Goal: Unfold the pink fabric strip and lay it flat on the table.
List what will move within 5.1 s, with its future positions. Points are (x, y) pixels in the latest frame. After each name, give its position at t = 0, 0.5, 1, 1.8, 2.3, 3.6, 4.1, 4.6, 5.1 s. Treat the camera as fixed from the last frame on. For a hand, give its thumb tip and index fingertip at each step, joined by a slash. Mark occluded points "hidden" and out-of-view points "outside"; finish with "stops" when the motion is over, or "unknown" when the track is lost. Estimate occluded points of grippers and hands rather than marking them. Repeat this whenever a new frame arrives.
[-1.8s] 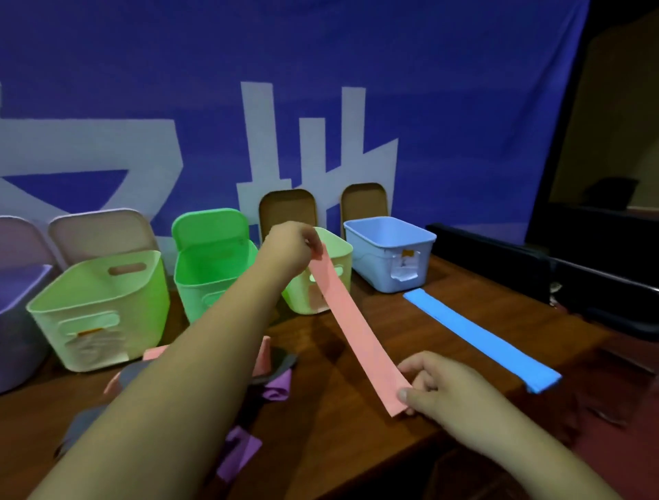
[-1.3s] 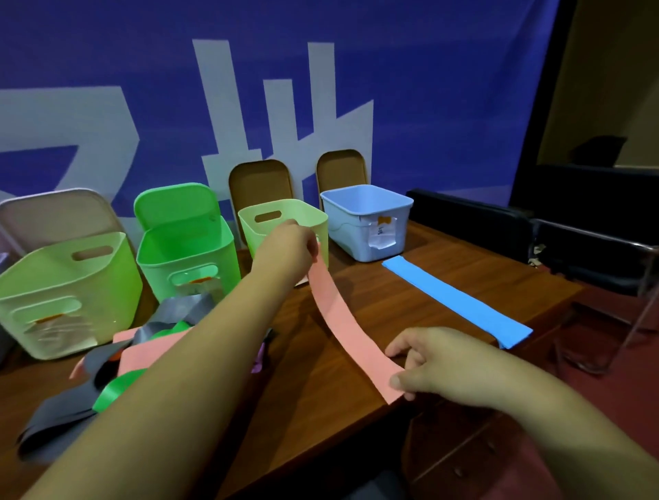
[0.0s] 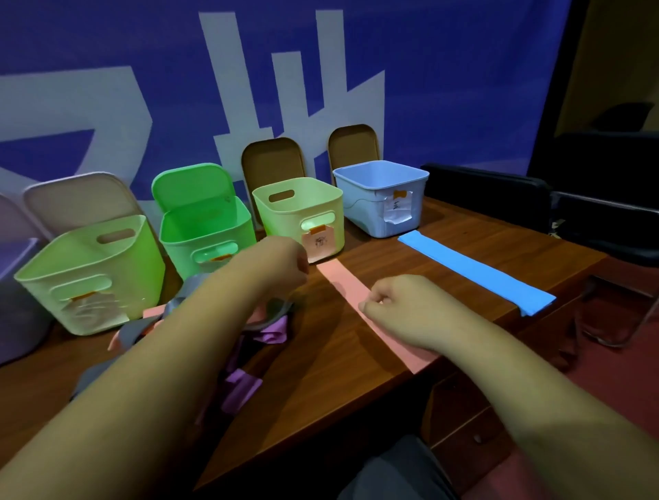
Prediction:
pink fabric strip: (257, 314) (238, 296) (212, 305) (211, 308) (214, 308) (221, 313) (232, 286) (205, 221) (252, 280)
left hand: (303, 274)/(304, 272) (238, 293)/(242, 285) (226, 271)/(234, 275) (233, 273)/(224, 266) (230, 271)/(240, 268) (237, 286)/(241, 280) (220, 258)/(219, 259) (111, 156)/(99, 152) (181, 283)/(182, 282)
right hand: (361, 301)/(366, 312) (261, 312)/(264, 303) (248, 264)/(239, 281) (243, 260)/(231, 266) (250, 259)/(239, 259) (247, 279)/(248, 269) (267, 286)/(248, 268) (296, 252)/(284, 245) (310, 201)/(279, 202)

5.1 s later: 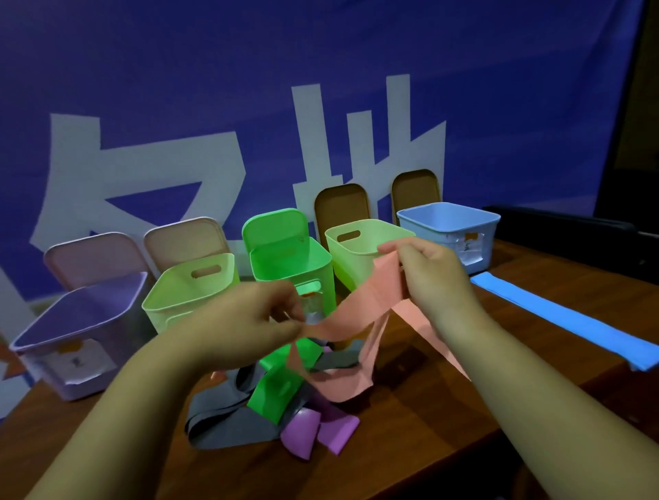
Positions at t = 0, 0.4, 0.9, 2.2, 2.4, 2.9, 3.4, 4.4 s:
pink fabric strip: (355, 320) (372, 330) (387, 332) (359, 270) (355, 258) (352, 253) (410, 294) (443, 356)
left hand: (299, 320)/(300, 319) (357, 302)/(369, 288) (371, 308)/(372, 290) (339, 173)/(339, 164) (335, 150)/(340, 139) (322, 138)/(329, 128) (348, 219)/(360, 215) (388, 302)/(405, 298)
right hand: (409, 247)/(381, 248) (401, 235)/(374, 234) (406, 244)/(384, 233) (377, 277)/(363, 287) (374, 274)/(359, 286) (380, 324)/(364, 321) (480, 356)/(473, 346) (526, 392)/(507, 366)

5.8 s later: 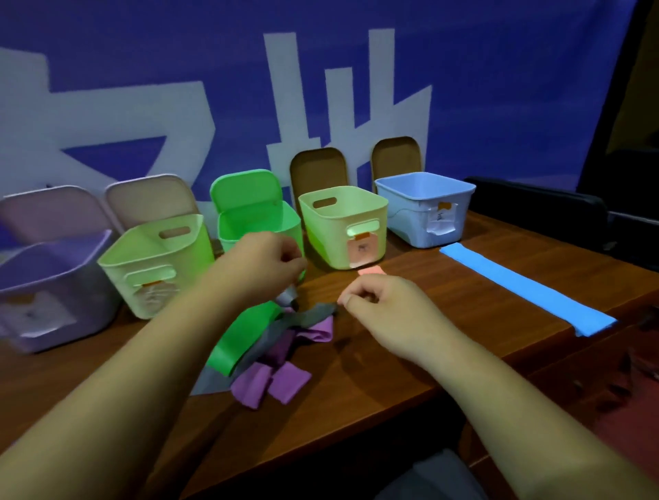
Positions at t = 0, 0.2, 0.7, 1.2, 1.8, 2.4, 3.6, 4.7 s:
pink fabric strip: (204, 303) (204, 303) (204, 303) (202, 313) (173, 296) (209, 308) stops
green fabric strip: (242, 335) (242, 335) (242, 341) (236, 344) (230, 340) (198, 350) stops
left hand: (303, 261)/(296, 272) (221, 291)/(224, 291) (209, 308)/(205, 294) (188, 319)/(188, 312) (152, 275)/(157, 271) (206, 292)/(210, 295) (202, 297)/(209, 302) (204, 306)/(214, 309)
right hand: (348, 295)/(342, 305) (275, 290)/(273, 300) (229, 305)/(231, 300) (233, 307)/(234, 310) (238, 300)/(239, 296) (222, 288)/(218, 298) (214, 300)/(215, 306) (218, 308)/(220, 310)

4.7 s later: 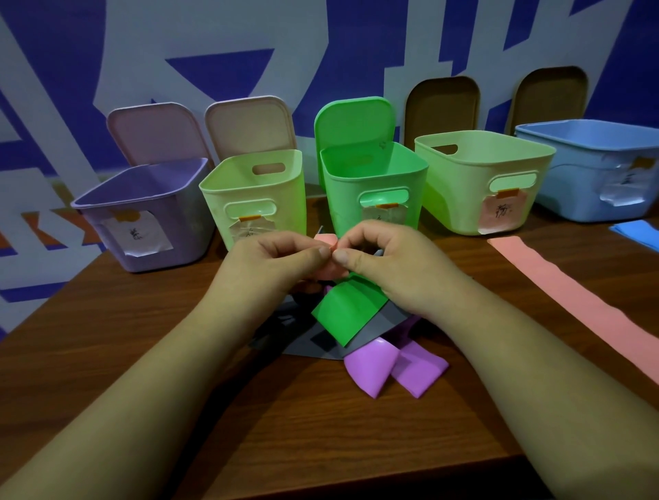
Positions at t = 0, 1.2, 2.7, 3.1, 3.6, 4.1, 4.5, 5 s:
pink fabric strip: (327, 258) (339, 239) (342, 247) (344, 248) (342, 239) (363, 204) (381, 175) (324, 322)
left hand: (324, 252)/(333, 257) (322, 256)/(328, 246) (338, 268)/(339, 260) (334, 256)/(334, 258) (328, 247)/(332, 253) (321, 239)/(329, 228) (328, 191)/(330, 182) (345, 233)/(350, 229)
right hand: (337, 256)/(338, 260) (329, 262)/(322, 251) (332, 275)/(314, 261) (328, 274)/(318, 269) (330, 262)/(325, 256) (363, 225)/(345, 225) (383, 199)/(366, 209) (358, 221)/(349, 239)

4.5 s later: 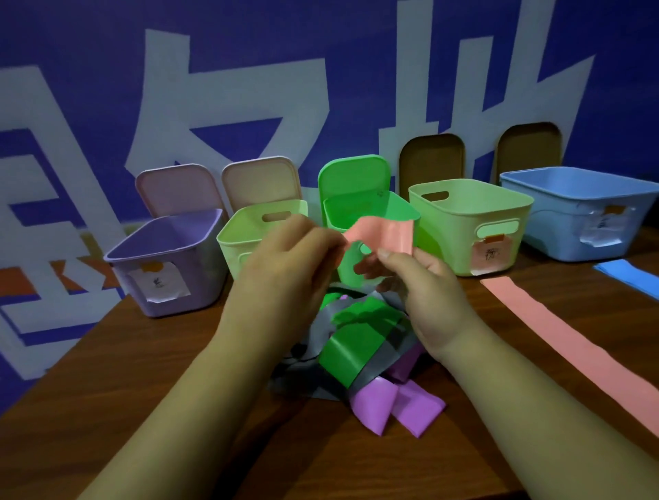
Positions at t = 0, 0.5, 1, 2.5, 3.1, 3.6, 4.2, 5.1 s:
pink fabric strip: (376, 235) (331, 364) (328, 372) (323, 303) (322, 328) (326, 332) (334, 348) (340, 183)
left hand: (332, 251)/(333, 242) (347, 283)/(352, 278) (348, 300)/(346, 285) (254, 251)/(262, 252) (318, 296)/(342, 281) (333, 309)/(362, 298) (371, 312)/(373, 313) (312, 40)/(327, 37)
right hand: (379, 253)/(365, 262) (358, 272)/(351, 287) (355, 278)/(350, 281) (396, 282)/(412, 290) (389, 271)/(392, 278) (389, 274)/(391, 278) (384, 280)/(388, 287) (328, 300)/(331, 280)

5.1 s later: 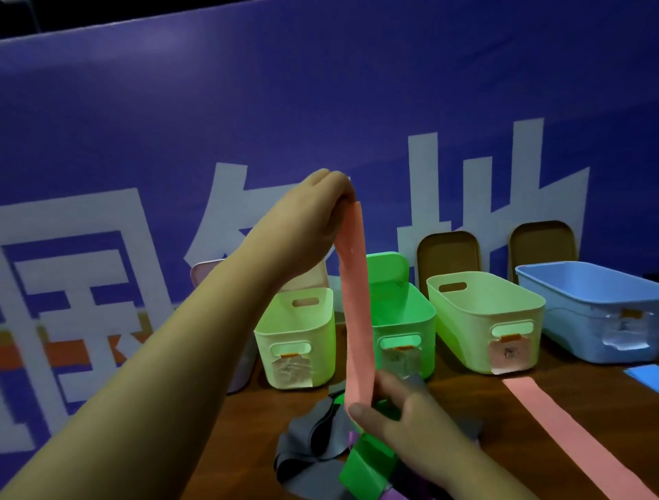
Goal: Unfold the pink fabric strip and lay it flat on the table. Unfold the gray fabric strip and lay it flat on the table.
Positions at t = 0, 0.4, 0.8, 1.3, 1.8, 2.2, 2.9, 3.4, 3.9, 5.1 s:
pink fabric strip: (356, 307) (366, 279) (457, 312) (607, 426) (628, 488) (633, 492) (630, 490) (619, 483) stops
green fabric strip: (369, 464) (369, 464) (369, 464) (369, 464) (369, 464) (369, 464) (369, 464) (369, 464) (382, 456) (406, 390)
left hand: (338, 201)/(348, 197) (322, 160)/(332, 155) (387, 201)/(390, 197) (501, 296)/(510, 304) (528, 357)/(529, 352) (516, 371)/(527, 359) (510, 379)/(518, 370) (527, 375)/(516, 376) (397, 428)/(394, 402) (365, 416)/(358, 392)
right hand: (347, 401)/(350, 382) (387, 371)/(377, 364) (514, 401)/(491, 400) outside outside outside outside outside (452, 419)/(454, 427) (436, 372)/(449, 360)

